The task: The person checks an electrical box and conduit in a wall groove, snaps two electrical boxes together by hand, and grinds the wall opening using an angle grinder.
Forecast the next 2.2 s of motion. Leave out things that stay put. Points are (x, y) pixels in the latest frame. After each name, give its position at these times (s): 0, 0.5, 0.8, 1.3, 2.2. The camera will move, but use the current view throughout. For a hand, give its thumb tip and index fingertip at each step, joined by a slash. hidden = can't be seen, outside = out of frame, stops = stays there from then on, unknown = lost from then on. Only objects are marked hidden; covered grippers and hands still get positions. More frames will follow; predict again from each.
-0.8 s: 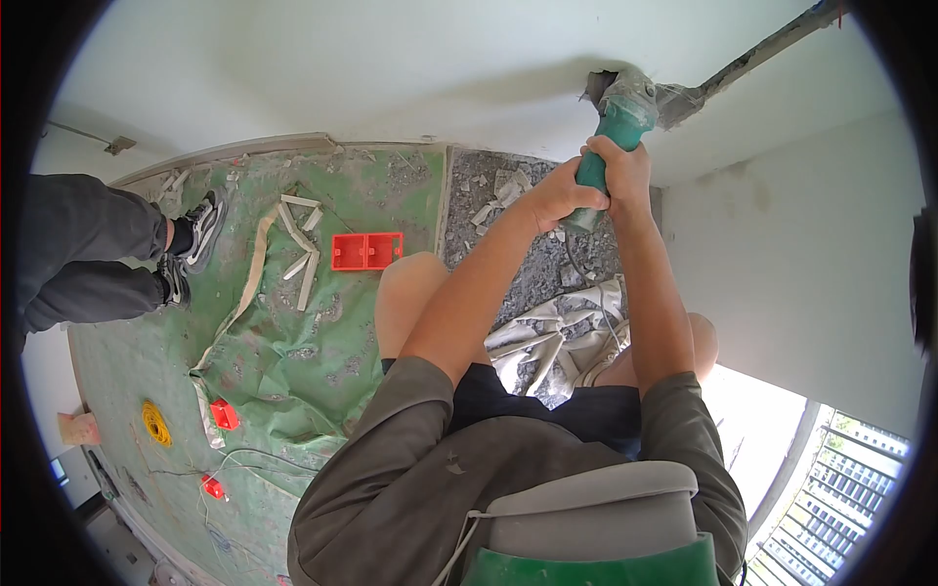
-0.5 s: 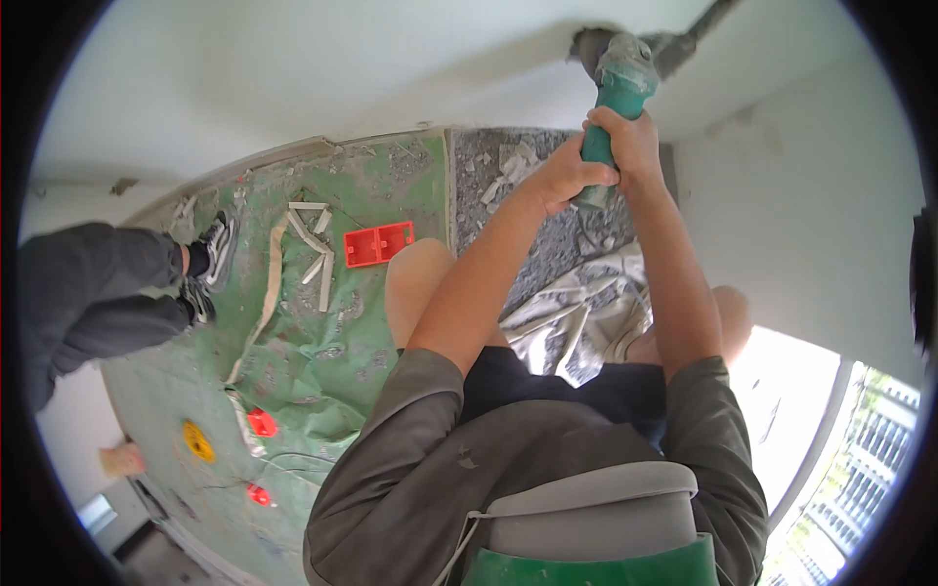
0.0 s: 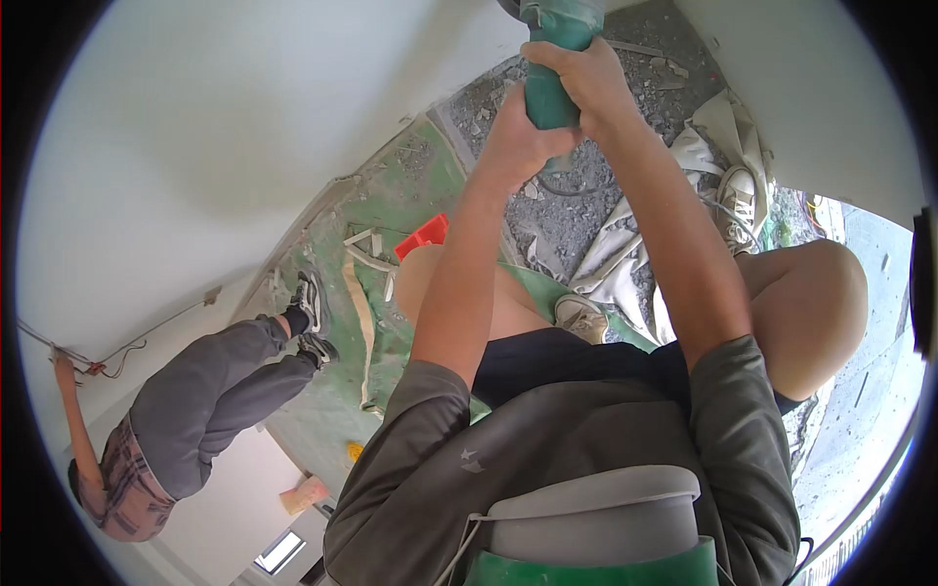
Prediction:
teal angle grinder: (555, 51) (546, 35) (487, 8) (438, 10) (436, 9)
left hand: (582, 135)/(574, 98) (561, 111)/(550, 100) (529, 98)/(499, 78) (489, 89)/(452, 68) (481, 85)/(452, 70)
right hand: (539, 54)/(551, 53) (536, 42)/(534, 47) (481, 31)/(483, 41) (439, 20)/(440, 35) (437, 19)/(440, 32)

